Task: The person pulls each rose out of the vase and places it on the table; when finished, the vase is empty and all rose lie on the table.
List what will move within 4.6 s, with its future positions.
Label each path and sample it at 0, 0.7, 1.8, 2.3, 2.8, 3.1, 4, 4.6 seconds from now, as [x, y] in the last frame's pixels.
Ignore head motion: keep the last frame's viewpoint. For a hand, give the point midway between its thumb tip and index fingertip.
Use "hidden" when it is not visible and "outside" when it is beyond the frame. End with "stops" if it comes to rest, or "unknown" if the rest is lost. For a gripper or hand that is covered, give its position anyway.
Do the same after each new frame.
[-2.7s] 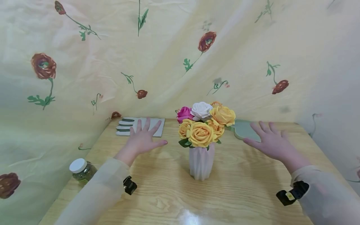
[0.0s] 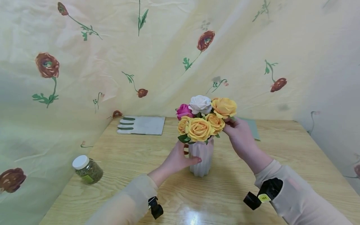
yellow rose: [224, 108] [235, 91] [298, 55] [325, 57] [272, 93] [254, 105] [232, 134] [227, 141]
right hand: [223, 119] [233, 109] [278, 74] [299, 76] [269, 107] [254, 118] [238, 144] [234, 150]

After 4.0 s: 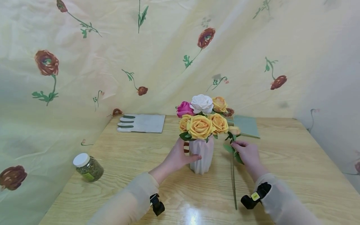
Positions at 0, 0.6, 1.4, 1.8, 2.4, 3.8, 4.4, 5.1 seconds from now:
yellow rose: [233, 132] [227, 139] [225, 139] stops
yellow rose: [219, 124] [219, 124] [219, 124] [219, 124] [219, 124] [222, 117] [237, 104] [301, 75]
right hand: [238, 142] [234, 148] [236, 147] [236, 138] [226, 132] [223, 121] [233, 106] [285, 85]

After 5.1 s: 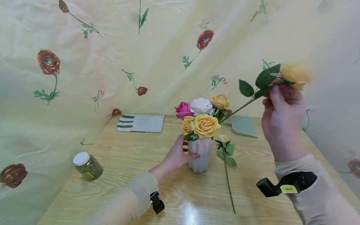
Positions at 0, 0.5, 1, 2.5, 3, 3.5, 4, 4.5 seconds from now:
yellow rose: [295, 75] [333, 77] [327, 90] [248, 129] [239, 136] [235, 139] stops
right hand: [281, 85] [314, 81] [315, 96] [252, 136] [243, 143] [241, 147] [244, 142] [238, 126]

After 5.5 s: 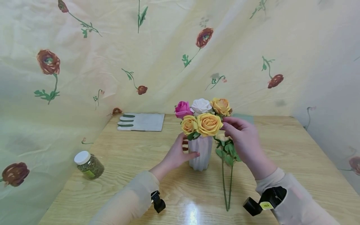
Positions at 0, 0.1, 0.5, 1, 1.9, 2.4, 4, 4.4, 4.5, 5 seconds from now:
yellow rose: [221, 107] [221, 107] [220, 105] [219, 104] [238, 90] [266, 83] hidden [276, 121] [268, 126] [250, 136]
right hand: [227, 122] [227, 122] [224, 122] [221, 118] [232, 105] [253, 96] unknown

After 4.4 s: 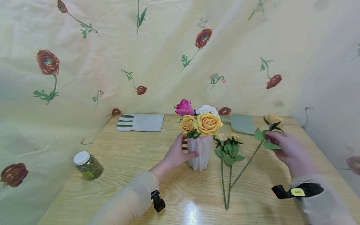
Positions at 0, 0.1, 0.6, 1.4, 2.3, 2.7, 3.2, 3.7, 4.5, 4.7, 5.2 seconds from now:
yellow rose: [274, 121] [266, 125] [249, 136] [243, 140] hidden hidden [245, 140] stops
yellow rose: [209, 124] [209, 124] [209, 124] [209, 124] [209, 124] [209, 124] [210, 124] [213, 118] [242, 95] [254, 90] [283, 80]
right hand: [270, 134] [266, 137] [251, 147] [247, 150] [231, 132] [221, 134] [213, 131] [212, 125] [232, 111] [240, 108] [260, 99]

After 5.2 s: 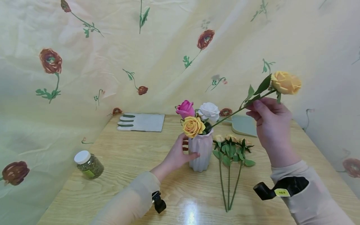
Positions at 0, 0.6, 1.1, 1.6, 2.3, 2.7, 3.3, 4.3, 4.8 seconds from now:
yellow rose: [286, 83] [319, 88] [319, 99] [289, 111] [272, 127] [267, 133] [260, 140] [263, 143] [263, 143]
right hand: [262, 101] [291, 102] [295, 110] [281, 126] [272, 141] [267, 147] [265, 153] [259, 145] [242, 134]

